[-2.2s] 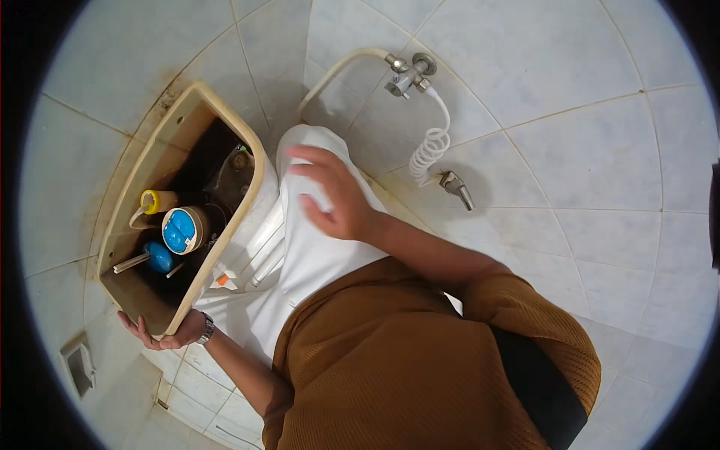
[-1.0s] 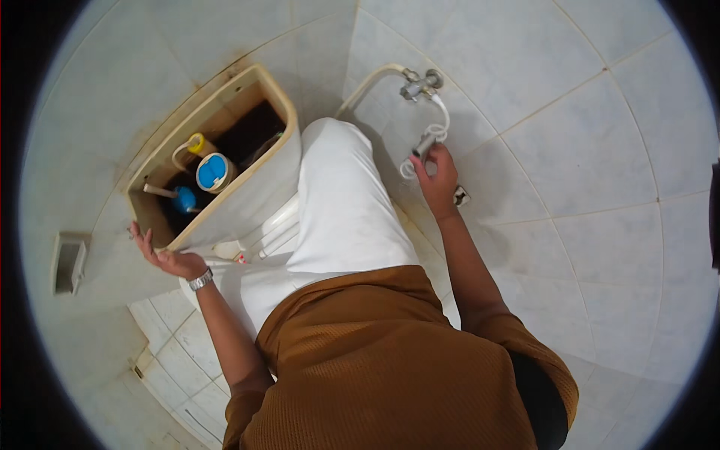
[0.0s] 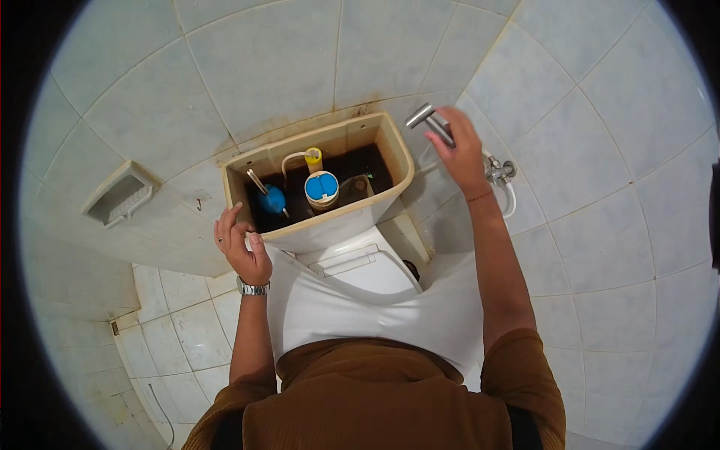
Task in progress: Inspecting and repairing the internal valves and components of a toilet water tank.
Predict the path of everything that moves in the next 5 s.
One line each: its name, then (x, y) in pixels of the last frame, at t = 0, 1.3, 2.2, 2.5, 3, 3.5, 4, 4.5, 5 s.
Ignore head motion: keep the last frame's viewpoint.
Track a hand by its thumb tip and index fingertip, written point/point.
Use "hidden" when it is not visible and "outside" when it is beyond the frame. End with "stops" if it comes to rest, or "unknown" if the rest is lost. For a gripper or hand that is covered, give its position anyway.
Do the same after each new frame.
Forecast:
chrome bidet sprayer: (434, 124) (376, 118) (373, 124) (382, 121) (462, 216) (460, 226) (479, 223) stops
white coiled hose: (504, 189) (457, 143) (462, 149) (462, 154) (492, 225) (487, 229) (494, 229) (492, 231) (501, 232)
left hand: (251, 232)/(249, 229) (242, 241)/(241, 241) (249, 232)/(242, 211) (248, 232)/(242, 211) (287, 246)/(271, 234) (491, 185)/(487, 166) (489, 165)/(479, 168) (477, 178)/(477, 167) (436, 212)/(426, 214)
right hand: (431, 133)/(440, 109) (373, 141)/(367, 126) (375, 140)/(372, 126) (378, 136)/(376, 114) (437, 219)/(446, 210) (428, 229)/(433, 217) (439, 224)/(449, 215) (442, 221)/(454, 213) (430, 227)/(441, 210)

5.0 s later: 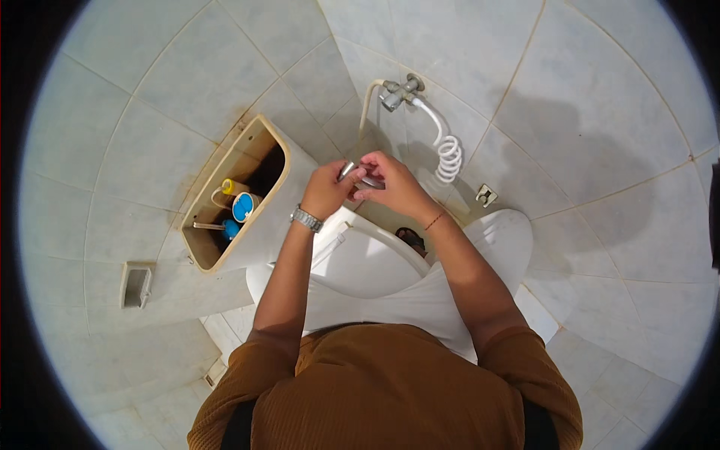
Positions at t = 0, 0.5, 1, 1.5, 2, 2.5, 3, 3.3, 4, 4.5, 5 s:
chrome bidet sprayer: (360, 177) (348, 156) (334, 155) (341, 184) (331, 204) (322, 203) (321, 188) (328, 175) (337, 170) (380, 190) hidden
left hand: (361, 172)/(358, 178) (331, 139)/(342, 128) (350, 142)/(340, 137) (330, 186)/(337, 166) (329, 217)/(319, 178) (297, 201)/(310, 205) (297, 195)/(309, 192) (318, 180)/(320, 176) (335, 170)/(330, 171) (385, 194)/(383, 193) (397, 213)/(396, 214)
right hand: (359, 192)/(365, 168) (368, 186)/(366, 201) (353, 193)/(361, 190) (368, 211)/(382, 208) (367, 213)/(370, 221) (358, 205)/(353, 185) (395, 157)/(395, 124) (400, 154)/(401, 125) (401, 153)/(399, 123) (393, 161)/(388, 139) (399, 156)/(397, 137)

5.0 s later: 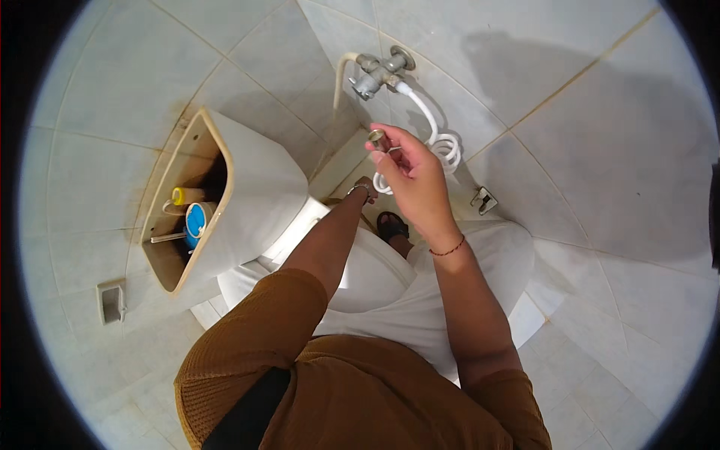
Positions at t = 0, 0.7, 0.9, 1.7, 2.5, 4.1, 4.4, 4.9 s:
white coiled hose: (447, 152) (449, 158) (440, 154) (398, 194) (346, 239) (318, 163) (230, 213) (257, 279)
left hand: (380, 193)/(378, 194) (369, 150)/(380, 153) (332, 145)/(352, 133) (264, 180)/(283, 161) (267, 261)/(270, 232) (146, 246)/(157, 238) (152, 279)/(163, 272) (152, 311)/(156, 301)
right hand: (376, 156)/(374, 129) (381, 155)/(379, 128) (359, 172)/(355, 137) (312, 222)/(311, 198) (294, 250)/(288, 224) (256, 126)/(267, 119) (206, 177)/(215, 178) (185, 280)/(179, 261)

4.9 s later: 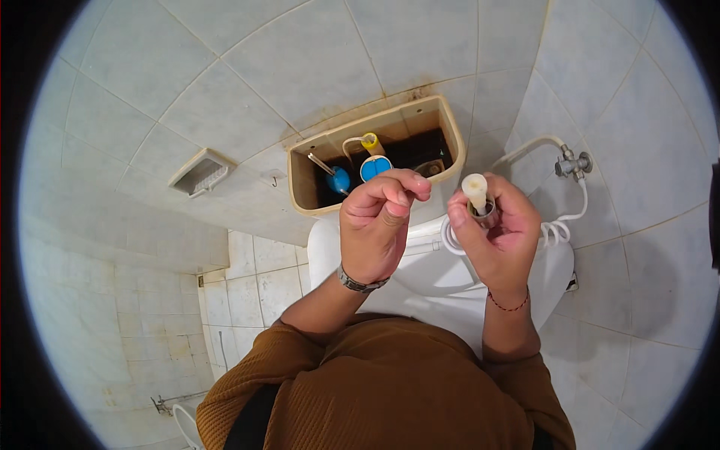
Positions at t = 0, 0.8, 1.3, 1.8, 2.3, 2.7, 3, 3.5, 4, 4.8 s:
white coiled hose: (549, 232) (562, 243) (561, 240) (558, 238) (563, 242) (568, 243) (566, 244) (563, 244) (561, 243) (554, 245)
left hand: (395, 207)/(400, 204) (454, 239)/(456, 243) (461, 245)/(467, 236) (466, 249)/(474, 236) (440, 235)/(433, 213) (449, 248)/(449, 243) (457, 246)/(451, 243) (456, 244)/(458, 245) (452, 241)/(460, 237) (434, 241)/(462, 233)
right hand: (454, 207)/(460, 191) (468, 245)/(481, 238) (473, 240)/(485, 227) (481, 247)/(485, 230) (483, 234)/(502, 223) (471, 246)/(509, 234) (473, 246)/(511, 244) (471, 244)/(503, 240) (473, 239)/(500, 237) (477, 236)/(492, 225)

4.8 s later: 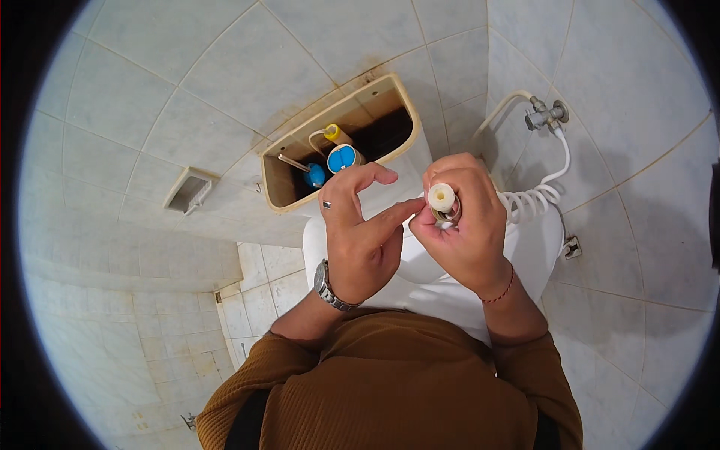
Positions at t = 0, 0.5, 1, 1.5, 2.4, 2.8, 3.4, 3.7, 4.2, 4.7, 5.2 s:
white coiled hose: (521, 204) (528, 200) (446, 216) (439, 213) (518, 191) (510, 192) (504, 197) (504, 197) stops
left hand: (389, 218)/(412, 205) (391, 204)/(389, 181) (368, 209)/(380, 202) (375, 211)/(385, 195) (419, 221)/(419, 200) (407, 217)/(400, 209) (393, 210)/(353, 212) (384, 207)/(357, 204) (373, 204)/(359, 198) (370, 200)/(361, 185) (366, 195)/(355, 187)
right hand: (431, 206)/(435, 189) (431, 201)/(457, 192) (551, 155)/(520, 186) (546, 182)/(504, 200) (459, 235)/(434, 202) (425, 229)/(421, 197) (408, 221)/(405, 195) (405, 222)/(399, 198) (405, 221)/(390, 197) (397, 228)/(384, 200) (395, 226)/(381, 200)

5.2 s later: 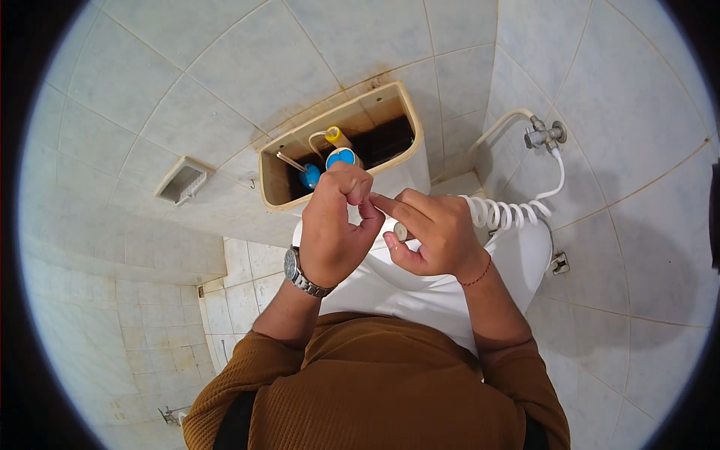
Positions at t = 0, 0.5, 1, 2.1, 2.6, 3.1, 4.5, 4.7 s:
white coiled hose: (495, 213) (499, 213) hidden (483, 225) (411, 207) (409, 198) (434, 145) (434, 135)
left hand: (366, 200)/(358, 191) (369, 201)/(350, 193) (379, 200)/(336, 209) (383, 221)/(394, 214) (294, 173)/(301, 180) (307, 173)/(309, 177) (397, 127)/(412, 118) (415, 125)/(426, 116)
right hand: (393, 232)/(381, 205) (408, 219)/(389, 175) (410, 233)/(391, 192) (386, 201)/(381, 185) (546, 152)/(541, 123) (545, 147)/(530, 125) (398, 146)/(389, 111) (403, 136)/(396, 118)

